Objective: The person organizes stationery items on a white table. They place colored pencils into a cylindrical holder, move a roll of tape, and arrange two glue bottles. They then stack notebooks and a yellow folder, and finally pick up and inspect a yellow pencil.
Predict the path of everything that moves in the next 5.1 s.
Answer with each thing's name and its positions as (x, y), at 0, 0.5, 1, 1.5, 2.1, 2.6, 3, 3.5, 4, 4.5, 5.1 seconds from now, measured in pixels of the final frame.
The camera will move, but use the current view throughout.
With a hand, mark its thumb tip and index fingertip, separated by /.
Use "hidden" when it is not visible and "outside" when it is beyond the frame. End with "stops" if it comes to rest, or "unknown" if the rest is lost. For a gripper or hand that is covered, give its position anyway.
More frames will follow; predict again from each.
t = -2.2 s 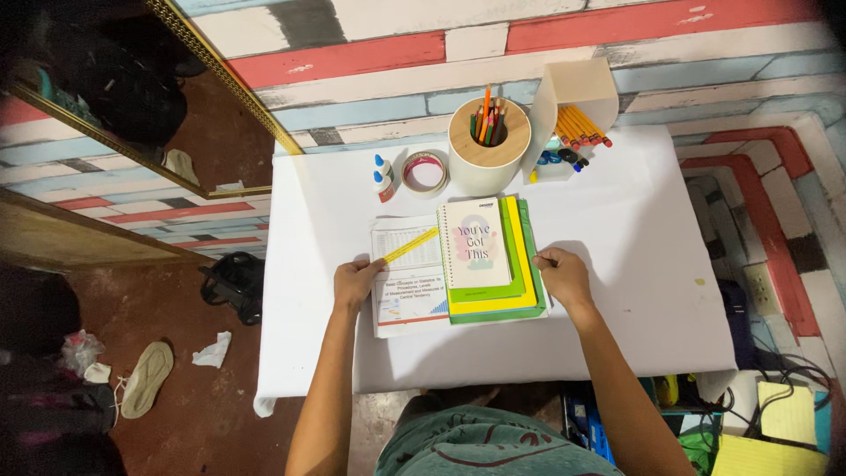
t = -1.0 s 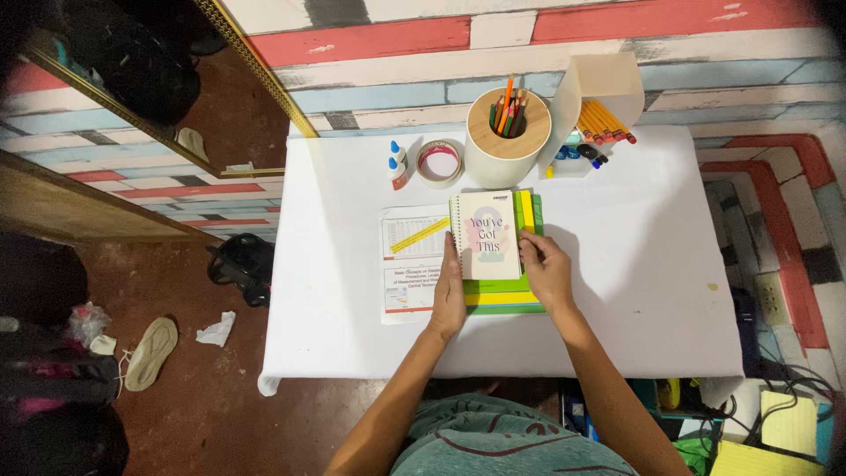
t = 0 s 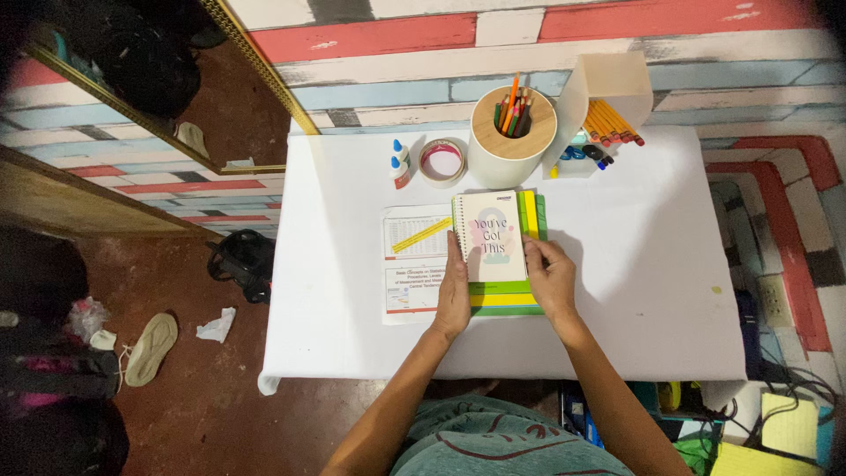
glue bottle with red label: (399, 175) (399, 175) (399, 175) (399, 175) (399, 175) (399, 175) (399, 175) (399, 175) (396, 168) (377, 175) (467, 248)
glue bottle with green label: (400, 155) (400, 155) (400, 155) (400, 155) (400, 155) (400, 155) (400, 155) (400, 155) (398, 153) (376, 157) (479, 236)
right hand: (528, 247)/(522, 242) (560, 265)/(569, 238) (695, 262)/(734, 243) (553, 228)/(556, 201) (593, 179)/(601, 158) (694, 206)/(728, 188) (598, 272)/(608, 248) (509, 248)/(512, 222) (497, 248)/(490, 226) (499, 245)/(492, 225) (481, 254)/(481, 225)

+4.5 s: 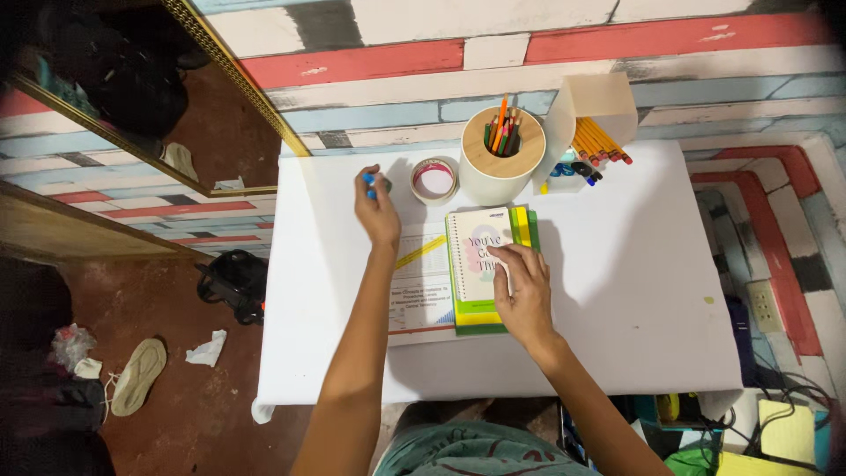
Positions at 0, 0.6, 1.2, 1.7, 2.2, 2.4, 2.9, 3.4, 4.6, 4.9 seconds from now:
stacked tape rolls: (434, 180) (434, 180) (434, 180) (437, 181) (434, 178) (436, 179) (442, 162) (447, 171) (427, 172) (427, 173)
glue bottle with red label: (375, 200) (468, 274) (508, 278) (525, 279) (531, 279) (536, 280) (534, 279) stops
glue bottle with green label: (374, 182) (480, 262) (515, 252) (532, 255) (539, 255) (544, 256) (542, 256) stops
left hand: (378, 173)/(379, 167) (478, 257)/(482, 255) (467, 244)/(457, 225) (424, 180)/(418, 188) (419, 176)/(408, 174) (431, 177)/(429, 172) (452, 182)/(452, 178) (461, 195)/(459, 184) (423, 192)/(426, 189) (419, 190)/(421, 192)
right hand: (499, 270)/(493, 250) (482, 280)/(481, 250) (509, 287)/(508, 254) (524, 291)/(518, 260) (530, 291)/(527, 260) (533, 291)/(530, 260) (531, 292)/(528, 262) stops

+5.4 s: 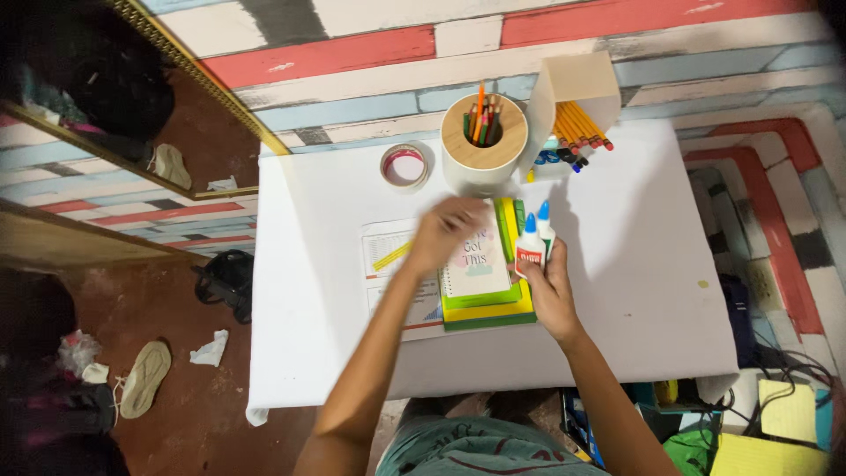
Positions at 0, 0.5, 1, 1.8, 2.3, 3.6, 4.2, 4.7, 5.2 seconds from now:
glue bottle with red label: (530, 249) (535, 244) (543, 225) (514, 205) (465, 195) (477, 178) (480, 179) (478, 179) (487, 182)
glue bottle with green label: (545, 231) (559, 231) (614, 166) (578, 178) (538, 187) (542, 183) (538, 180) (571, 195) (585, 177)
left hand: (484, 224)/(480, 210) (534, 249)/(522, 235) (540, 233)/(531, 210) (514, 214)/(500, 190) (467, 202)/(453, 186) (477, 185)/(466, 162) (482, 186)/(470, 161) (480, 187)/(468, 162) (488, 188)/(478, 164)
right hand: (524, 261)/(532, 238) (552, 249)/(547, 228) (607, 181)/(617, 162) (576, 190)/(575, 177) (540, 198)/(543, 181) (545, 194)/(549, 175) (540, 191)/(545, 172) (570, 206)/(583, 191) (575, 190)/(595, 182)

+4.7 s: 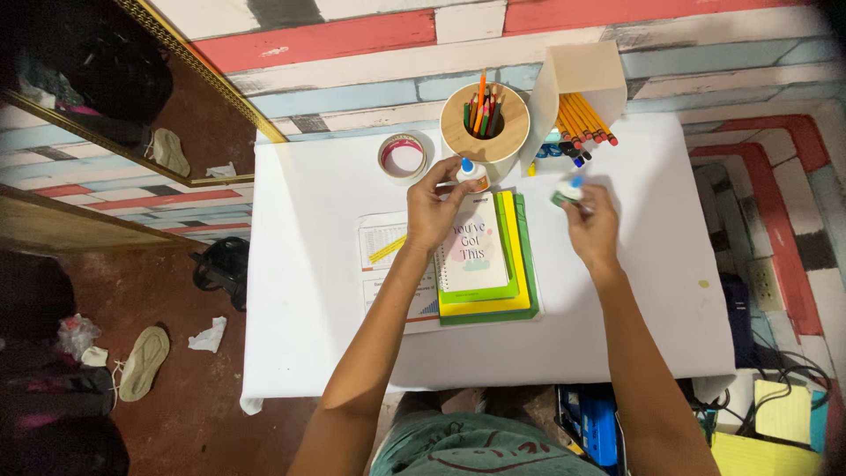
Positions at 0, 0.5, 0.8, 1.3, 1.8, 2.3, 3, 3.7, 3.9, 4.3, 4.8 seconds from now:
glue bottle with red label: (472, 176) (481, 179) (485, 179) (504, 185) (568, 229) (592, 203) stops
glue bottle with green label: (567, 193) (582, 176) stops
left hand: (475, 185)/(463, 159) (482, 185)/(473, 161) (486, 186)/(475, 164) (504, 194)/(497, 171) (560, 235)/(571, 208) (511, 226)/(515, 206) (496, 217)/(502, 207) (434, 228)/(425, 211) (439, 231)/(425, 211) (446, 230)/(428, 210) (456, 248)/(433, 226)
right hand: (567, 205)/(580, 189) (572, 188)/(592, 180) (571, 186)/(591, 179) (565, 212)/(586, 197) (556, 241)/(571, 229) (575, 210)/(589, 211) (570, 206)/(590, 202) (511, 249)/(510, 239) (501, 251)/(505, 240) (495, 255)/(502, 242) (494, 251)/(504, 254)

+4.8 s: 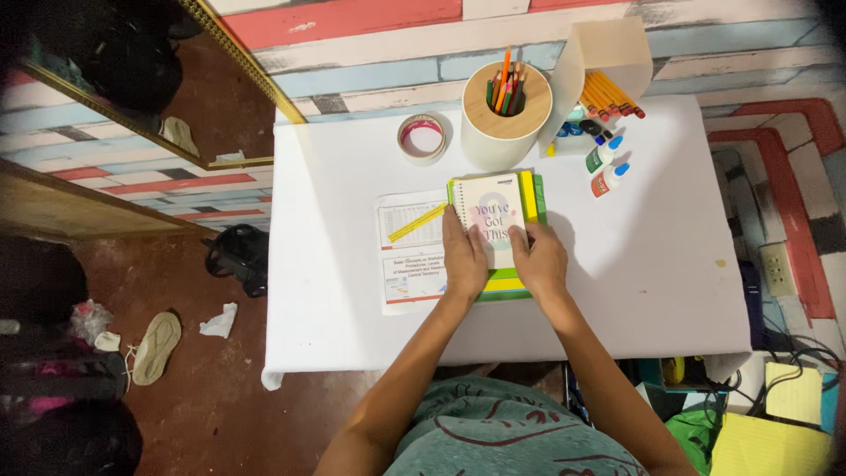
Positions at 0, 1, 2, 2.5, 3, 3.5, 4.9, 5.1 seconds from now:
white spiral notebook with "You've Got This" cover: (490, 221) (414, 231) (428, 227) stops
left hand: (473, 227)/(450, 206) (399, 223)/(398, 213) (415, 220)/(393, 204) (393, 219)/(389, 210) (403, 235)/(395, 226) (463, 259)/(459, 248) (462, 254)/(459, 246) (461, 252)/(459, 243)
right hand: (511, 231)/(520, 235) (446, 250)/(457, 226) (509, 238)/(511, 217) (498, 244)/(493, 225) (475, 256)/(467, 240) (525, 237)/(536, 213) (515, 239)/(533, 218) (515, 239)/(533, 218)

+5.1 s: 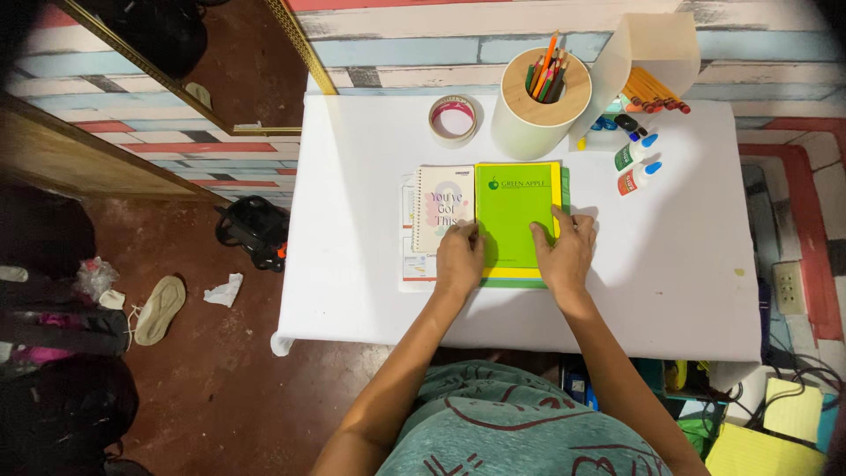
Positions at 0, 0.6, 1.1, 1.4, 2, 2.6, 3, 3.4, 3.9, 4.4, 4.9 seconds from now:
white spiral notebook with "You've Got This" cover: (444, 209) (444, 209) (449, 208) (435, 197) (528, 207) (515, 202) (518, 204) (479, 188) (423, 205) (429, 211) (430, 210)
lime green notebook: (514, 216) (515, 216) (517, 216) (514, 214) (513, 216) (513, 216) (513, 217) (489, 201) (430, 219) (436, 223) (436, 224)
left hand: (481, 237)/(478, 228) (444, 213)/(437, 200) (442, 214)/(414, 207) (426, 200)/(402, 193) (475, 200)/(464, 189) (474, 203)/(471, 205) (509, 199)/(487, 195) (464, 187)/(441, 178) (414, 201)/(401, 194) (421, 208)/(401, 200) (425, 210)/(397, 195)
right hand: (534, 229)/(554, 210) (533, 228)/(551, 214) (533, 225)/(556, 217) (537, 223)/(562, 208) (547, 204)/(543, 199) (533, 199)/(535, 197) (533, 202)/(535, 197) (533, 191)/(538, 181) (454, 236)/(462, 228) (453, 249)/(466, 229) (455, 254)/(467, 228)

